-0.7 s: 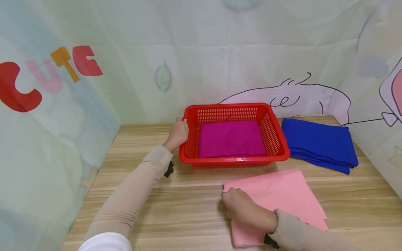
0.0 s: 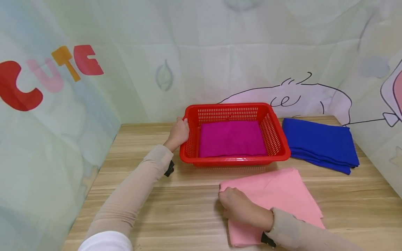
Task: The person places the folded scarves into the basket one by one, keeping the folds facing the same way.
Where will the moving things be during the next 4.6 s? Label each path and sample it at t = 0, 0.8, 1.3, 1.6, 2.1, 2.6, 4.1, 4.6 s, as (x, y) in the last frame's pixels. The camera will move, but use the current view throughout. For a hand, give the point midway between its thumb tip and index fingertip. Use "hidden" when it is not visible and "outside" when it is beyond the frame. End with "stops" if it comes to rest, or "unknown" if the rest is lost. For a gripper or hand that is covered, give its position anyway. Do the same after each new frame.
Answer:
folded light pink scarf: (271, 204) (267, 203) (264, 202) (263, 202) (258, 202) (254, 202) (249, 202) (248, 202)
right hand: (221, 207) (216, 207) (215, 207) (213, 207) (208, 207) (205, 207) (198, 208) (197, 209)

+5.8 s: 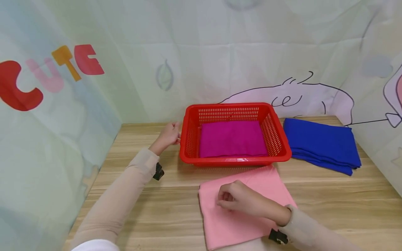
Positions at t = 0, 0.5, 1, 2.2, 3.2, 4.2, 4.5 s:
left hand: (173, 125) (170, 131) (167, 139) (182, 182) (194, 200) (197, 203) (197, 203)
right hand: (210, 203) (220, 197) (234, 193) (274, 182) (272, 186) stops

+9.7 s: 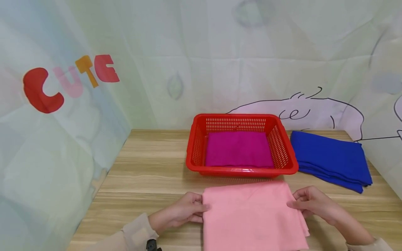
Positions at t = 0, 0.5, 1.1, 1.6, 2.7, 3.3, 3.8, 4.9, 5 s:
folded light pink scarf: (252, 217) (253, 217) (253, 217) (253, 216) (255, 213) (255, 209) (255, 203) (254, 184) (254, 183)
left hand: (204, 205) (202, 205) (202, 204) (201, 204) (201, 195) (201, 190) (199, 183) (200, 165) (200, 164)
right hand: (280, 203) (282, 205) (282, 204) (284, 203) (288, 199) (289, 197) (289, 189) (288, 173) (288, 172)

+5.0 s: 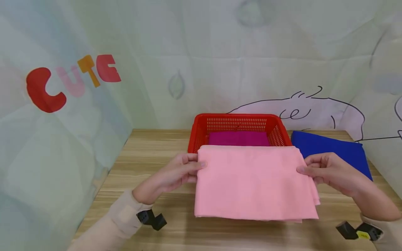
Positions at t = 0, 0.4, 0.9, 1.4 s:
folded light pink scarf: (255, 182) (254, 173) (254, 165) (253, 157)
left hand: (201, 163) (201, 155) (202, 146) (202, 140)
right hand: (289, 171) (287, 163) (286, 155) (285, 149)

